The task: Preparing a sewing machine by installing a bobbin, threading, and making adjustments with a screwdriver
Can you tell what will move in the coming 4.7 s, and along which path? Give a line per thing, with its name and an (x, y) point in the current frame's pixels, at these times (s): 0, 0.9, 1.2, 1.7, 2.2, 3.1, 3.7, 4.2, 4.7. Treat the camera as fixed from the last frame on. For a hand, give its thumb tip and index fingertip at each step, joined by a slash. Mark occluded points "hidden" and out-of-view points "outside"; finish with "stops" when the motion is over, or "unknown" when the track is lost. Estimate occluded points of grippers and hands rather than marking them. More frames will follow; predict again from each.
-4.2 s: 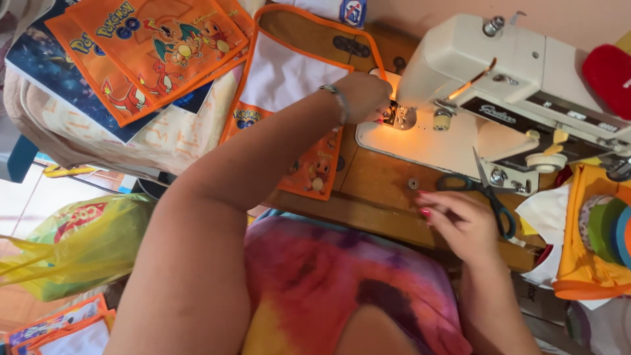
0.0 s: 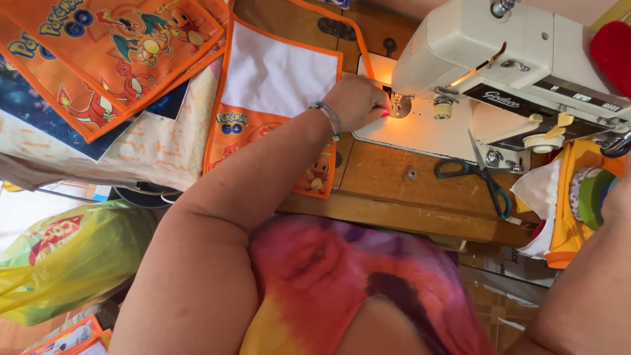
left hand: (384, 115)/(379, 112) (379, 126)/(393, 123) (377, 125)/(392, 123) (377, 123)/(388, 120) (379, 107)/(383, 103) (358, 127)/(356, 100) (355, 128)/(361, 96) (356, 130)/(353, 91) (362, 136)/(360, 95)

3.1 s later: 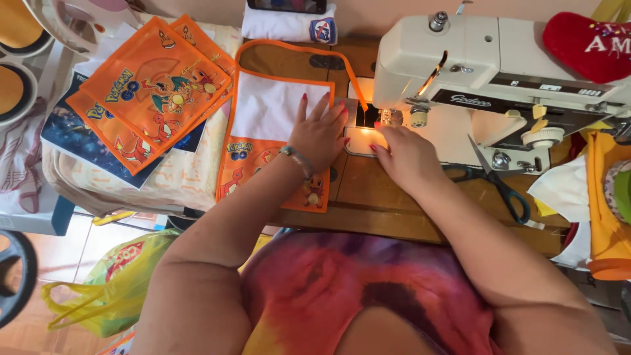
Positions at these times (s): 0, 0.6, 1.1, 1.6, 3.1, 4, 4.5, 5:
orange and white Pokémon bag with strap: (276, 136) (276, 136) (276, 136) (276, 136) (276, 136) (279, 143) (279, 148) (268, 158)
metal bobbin slide plate: (349, 112) (354, 113) (354, 113) (354, 113) (364, 114) (362, 119) stops
left hand: (349, 137)/(347, 113) (352, 139)/(353, 109) (351, 140)/(344, 106) (358, 145)/(352, 108) (358, 122)/(353, 120) (326, 164)/(309, 121) (319, 182)/(320, 136) (302, 201)/(302, 153)
right hand: (376, 148)/(377, 129) (403, 134)/(409, 127) (440, 112)/(443, 108) (441, 109)/(444, 102) (386, 146)/(376, 127) outside unknown

